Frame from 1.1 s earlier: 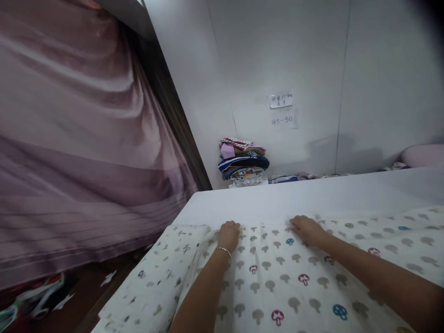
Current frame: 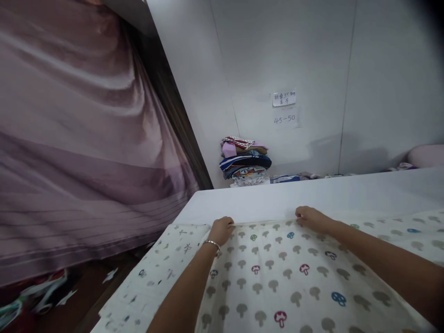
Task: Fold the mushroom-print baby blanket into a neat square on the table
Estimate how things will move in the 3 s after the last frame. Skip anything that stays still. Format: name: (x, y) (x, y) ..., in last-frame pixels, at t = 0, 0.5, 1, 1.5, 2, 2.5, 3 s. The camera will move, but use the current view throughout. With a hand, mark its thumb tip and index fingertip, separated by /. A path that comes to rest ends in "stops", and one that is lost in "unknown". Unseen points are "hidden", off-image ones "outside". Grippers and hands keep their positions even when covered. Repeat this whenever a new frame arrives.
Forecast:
mushroom-print baby blanket: (302, 277) (308, 295) (310, 301) (286, 285) (282, 278) (277, 276) (285, 278)
left hand: (233, 226)/(235, 226) (226, 236)/(228, 237) (219, 244)/(221, 244) (206, 231)/(204, 234) (204, 226)/(202, 229) (195, 220)/(194, 222) (204, 227)/(204, 219)
right hand: (300, 220)/(299, 221) (312, 228)/(314, 231) (321, 224)/(319, 228) (309, 213)/(308, 216) (301, 217)/(301, 221) (289, 214)/(290, 216) (286, 216)/(289, 216)

